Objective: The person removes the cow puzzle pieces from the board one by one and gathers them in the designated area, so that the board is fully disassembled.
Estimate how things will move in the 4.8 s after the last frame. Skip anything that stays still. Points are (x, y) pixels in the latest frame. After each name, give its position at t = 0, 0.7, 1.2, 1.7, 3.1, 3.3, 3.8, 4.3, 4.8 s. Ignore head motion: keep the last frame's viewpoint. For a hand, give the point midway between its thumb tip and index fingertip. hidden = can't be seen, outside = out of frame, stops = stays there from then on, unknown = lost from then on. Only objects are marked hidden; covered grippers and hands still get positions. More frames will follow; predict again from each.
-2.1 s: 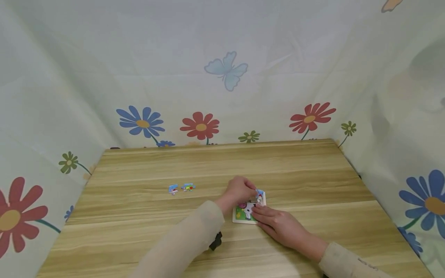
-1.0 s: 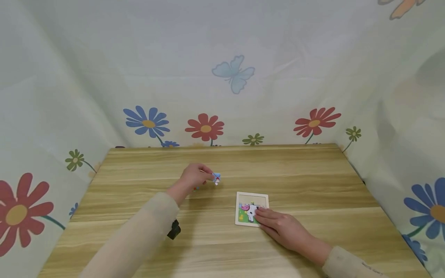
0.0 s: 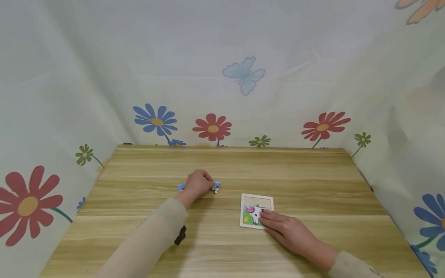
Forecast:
left hand: (208, 183) (209, 184) (208, 184) (216, 186) (210, 187) (210, 186) (210, 185) (220, 187) (235, 193)

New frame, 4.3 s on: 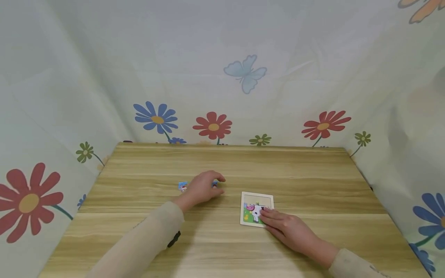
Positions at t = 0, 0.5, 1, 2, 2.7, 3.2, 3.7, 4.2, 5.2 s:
left hand: (220, 185) (235, 191) (241, 197) (243, 206) (244, 204) (246, 203) (246, 202) (246, 202) (241, 194)

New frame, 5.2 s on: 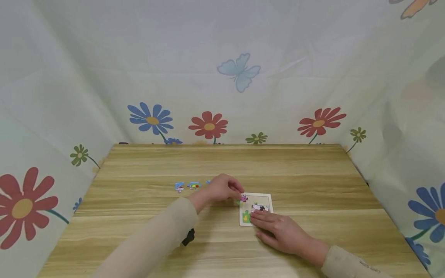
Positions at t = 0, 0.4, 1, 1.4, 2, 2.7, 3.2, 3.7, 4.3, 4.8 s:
pink cow snout puzzle piece: (243, 198) (227, 193) (199, 189) (186, 191) (175, 196) (173, 201) (179, 201) stops
left hand: (238, 193) (223, 187) (196, 185) (183, 186) (171, 191) (171, 195) (176, 196) (177, 194) (176, 198) (176, 198)

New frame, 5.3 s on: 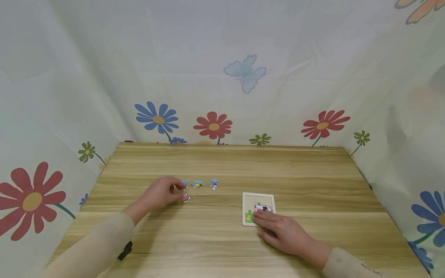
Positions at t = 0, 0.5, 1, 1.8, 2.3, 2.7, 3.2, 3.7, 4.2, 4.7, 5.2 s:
white cow body center puzzle piece: (259, 207) (259, 207) (259, 207) (259, 207) (259, 209) (260, 209) (260, 209) (259, 209) (260, 210) (257, 206) (241, 201)
left hand: (182, 192) (203, 189) (224, 188) (249, 197) (253, 204) (253, 206) (253, 203) (254, 201) (255, 201) (252, 197) (237, 191)

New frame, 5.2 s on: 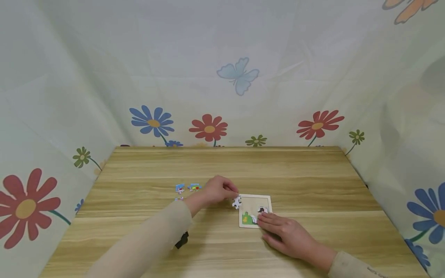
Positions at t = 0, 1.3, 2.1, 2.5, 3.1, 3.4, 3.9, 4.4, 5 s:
white cow body center puzzle piece: (237, 202) (193, 202) stops
left hand: (233, 192) (192, 192) (192, 193) (192, 193) (189, 196) (190, 197) (190, 196) (191, 196) (199, 192)

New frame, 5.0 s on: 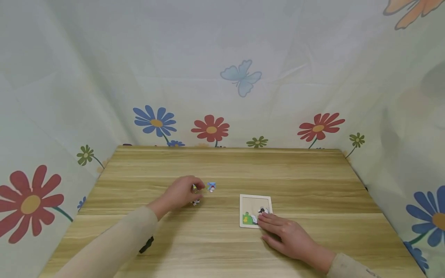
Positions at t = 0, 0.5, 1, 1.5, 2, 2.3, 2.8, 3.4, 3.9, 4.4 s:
black-spotted cow rump puzzle piece: (264, 210) (264, 210) (264, 210) (264, 210) (264, 212) (265, 212) (265, 212) (265, 212) (263, 210) (248, 197)
left hand: (200, 191) (224, 190) (242, 194) (252, 200) (257, 204) (259, 206) (259, 205) (262, 206) (260, 203) (243, 192)

